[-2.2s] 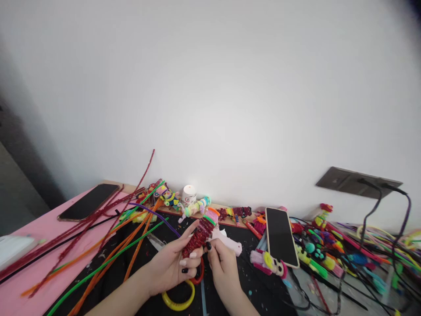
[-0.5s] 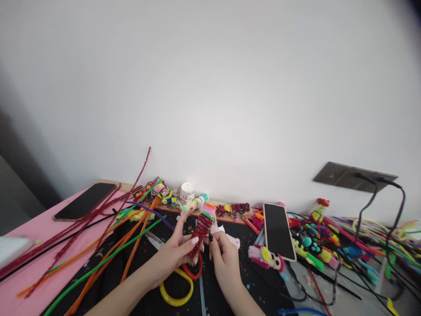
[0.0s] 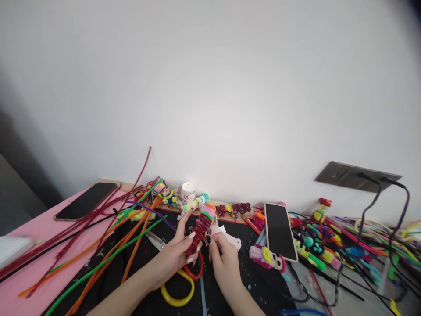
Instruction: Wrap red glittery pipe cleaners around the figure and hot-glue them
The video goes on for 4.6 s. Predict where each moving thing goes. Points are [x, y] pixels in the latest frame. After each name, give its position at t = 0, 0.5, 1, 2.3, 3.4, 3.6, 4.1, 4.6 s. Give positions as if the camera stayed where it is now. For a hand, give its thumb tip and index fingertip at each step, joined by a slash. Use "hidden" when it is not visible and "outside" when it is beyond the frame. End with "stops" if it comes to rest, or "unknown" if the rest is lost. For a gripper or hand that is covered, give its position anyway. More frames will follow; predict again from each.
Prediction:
red glittery pipe-cleaner figure: [201, 227] [200, 228] [199, 226] [199, 223] [200, 222] [199, 220] [192, 217] [189, 216]
pale pink hot glue gun: [226, 236] [226, 236] [226, 236] [226, 236] [226, 236] [226, 236] [215, 231] [216, 226]
left hand: [194, 230]/[190, 211] [194, 228]/[190, 211] [194, 227]/[189, 210] [194, 230]/[187, 208] [191, 228]/[187, 209] [191, 228]/[187, 207] [186, 221]/[181, 204] [184, 218]/[179, 203]
right hand: [211, 240]/[210, 252] [213, 239]/[210, 251] [211, 241]/[208, 254] [210, 242]/[208, 255] [211, 242]/[207, 254] [211, 242]/[207, 254] [219, 244]/[214, 226] [220, 237]/[217, 224]

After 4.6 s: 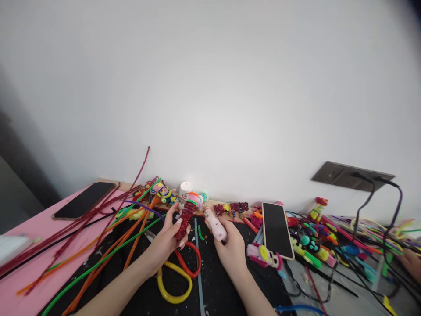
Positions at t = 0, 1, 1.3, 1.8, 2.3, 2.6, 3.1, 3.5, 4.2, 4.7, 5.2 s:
red glittery pipe-cleaner figure: [187, 214] [188, 216] [188, 216] [186, 214] [185, 214] [181, 210] [184, 210] [198, 223] stops
pale pink hot glue gun: [214, 225] [210, 233] [210, 233] [210, 232] [210, 233] [209, 232] [212, 227] [223, 232] stops
left hand: [183, 216]/[178, 202] [184, 218]/[179, 202] [184, 217]/[178, 202] [182, 216]/[177, 202] [182, 217]/[176, 202] [179, 214]/[172, 200] [180, 219]/[174, 201] [191, 232]/[194, 212] [191, 226]/[186, 207] [190, 226]/[188, 209] [195, 233]/[190, 211]
right hand: [218, 235]/[216, 223] [208, 242]/[206, 241] [208, 242]/[207, 242] [209, 242]/[208, 240] [209, 241]/[206, 239] [210, 241]/[209, 242] [212, 240]/[213, 219] [212, 242]/[206, 247] [209, 239]/[204, 248] [208, 240]/[202, 246] [207, 241]/[201, 246]

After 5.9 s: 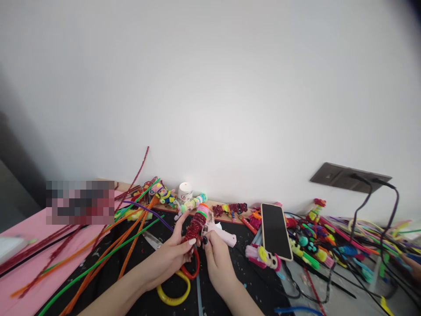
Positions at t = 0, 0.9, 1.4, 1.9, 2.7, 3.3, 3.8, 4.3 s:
red glittery pipe-cleaner figure: [197, 226] [201, 227] [201, 227] [198, 226] [198, 225] [198, 225] [188, 217] [187, 217]
left hand: [194, 237]/[186, 212] [196, 236]/[184, 210] [194, 235]/[185, 209] [196, 240]/[186, 212] [192, 231]/[187, 210] [191, 236]/[190, 212] [184, 220]/[180, 204] [183, 219]/[178, 204]
right hand: [207, 241]/[202, 249] [207, 240]/[203, 247] [208, 240]/[203, 247] [206, 242]/[202, 249] [206, 242]/[202, 250] [204, 250]/[197, 255] [222, 242]/[220, 226] [210, 240]/[208, 237]

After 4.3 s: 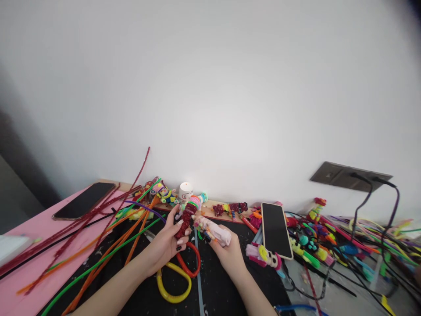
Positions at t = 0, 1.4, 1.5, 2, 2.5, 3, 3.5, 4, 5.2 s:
red glittery pipe-cleaner figure: [187, 216] [186, 216] [187, 214] [181, 207] [198, 223] [199, 224] [201, 228] stops
left hand: [184, 218]/[179, 204] [184, 217]/[178, 203] [185, 217]/[179, 203] [180, 213]/[171, 198] [192, 235]/[194, 214] [192, 234]/[190, 212] [194, 230]/[191, 213] [195, 229]/[193, 214] [198, 246]/[193, 215]
right hand: [210, 239]/[209, 236] [209, 241]/[205, 232] [209, 240]/[205, 231] [218, 237]/[214, 223] [205, 246]/[204, 249] [209, 243]/[206, 250] [209, 240]/[204, 247] [208, 241]/[204, 248] [204, 243]/[199, 251]

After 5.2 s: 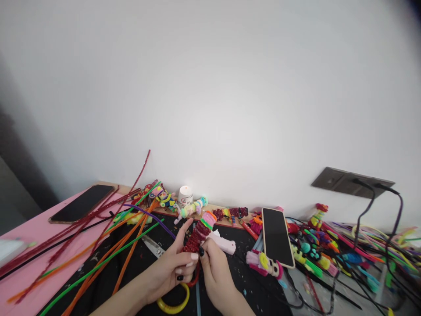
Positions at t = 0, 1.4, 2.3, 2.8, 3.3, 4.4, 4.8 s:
red glittery pipe-cleaner figure: [200, 233] [200, 233] [201, 234] [200, 232] [191, 223] [187, 220] [187, 220]
pale pink hot glue gun: [221, 241] [221, 241] [221, 241] [221, 241] [212, 239] stops
left hand: [196, 253]/[192, 220] [197, 246]/[186, 217] [193, 239]/[189, 217] [192, 240]/[188, 215] [186, 228]/[182, 211] [184, 226]/[180, 210] [184, 225]/[180, 210]
right hand: [203, 250]/[198, 258] [205, 246]/[202, 256] [204, 247]/[200, 257] [203, 251]/[200, 261] [222, 249]/[218, 227] [208, 248]/[205, 243] [208, 248]/[205, 241]

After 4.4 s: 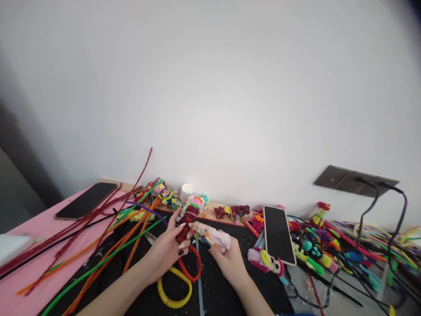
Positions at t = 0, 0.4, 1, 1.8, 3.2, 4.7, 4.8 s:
red glittery pipe-cleaner figure: [189, 218] [189, 218] [188, 216] [203, 230] [202, 231] [200, 235] [200, 235]
pale pink hot glue gun: [212, 235] [213, 235] [212, 235] [224, 238] stops
left hand: [186, 223]/[182, 207] [186, 222]/[182, 208] [184, 220]/[180, 205] [193, 241]/[192, 216] [197, 237]/[194, 216] [187, 230]/[195, 218] [186, 231]/[195, 219]
right hand: [210, 245]/[208, 240] [210, 245]/[207, 238] [212, 245]/[208, 242] [208, 250]/[205, 253] [205, 245]/[205, 251] [199, 246]/[199, 237] [199, 247]/[199, 236]

